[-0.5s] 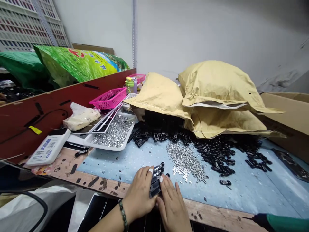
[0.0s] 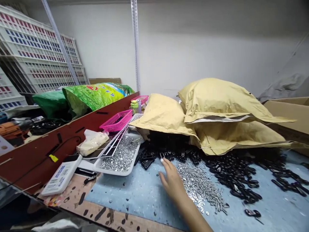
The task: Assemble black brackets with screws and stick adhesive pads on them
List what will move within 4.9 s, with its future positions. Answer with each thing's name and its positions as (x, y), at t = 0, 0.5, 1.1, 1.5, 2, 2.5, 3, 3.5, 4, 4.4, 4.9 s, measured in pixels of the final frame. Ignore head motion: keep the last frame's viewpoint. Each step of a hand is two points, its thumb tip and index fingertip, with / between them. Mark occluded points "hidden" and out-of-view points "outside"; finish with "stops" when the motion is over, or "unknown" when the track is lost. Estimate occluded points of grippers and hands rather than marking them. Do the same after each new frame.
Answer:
long black bracket arm: hidden (167, 176) (164, 174) (173, 185) (188, 213) (187, 202) (180, 206) (173, 210) (170, 204) stops
long black bracket arm: hidden (158, 172) (161, 166) (161, 166) (161, 166) (161, 166) (161, 166) (160, 167) (164, 165) (176, 173) (168, 172)
short black bracket link: hidden hidden (217, 159) (183, 181) (198, 213) (198, 211) (192, 217) (185, 220) (183, 215) stops
short black bracket link: hidden hidden hidden hidden hidden hidden hidden hidden (211, 165) (183, 174) (175, 173)
right hand: (162, 172)/(160, 160) (163, 177)/(161, 170) (215, 154)/(214, 155) (182, 183)/(179, 184) (198, 215)/(192, 210) (198, 216)/(195, 215) (189, 216)/(187, 218) (167, 173)/(164, 165) (206, 166)/(201, 164) (189, 175)/(184, 173) (187, 195)/(185, 190)

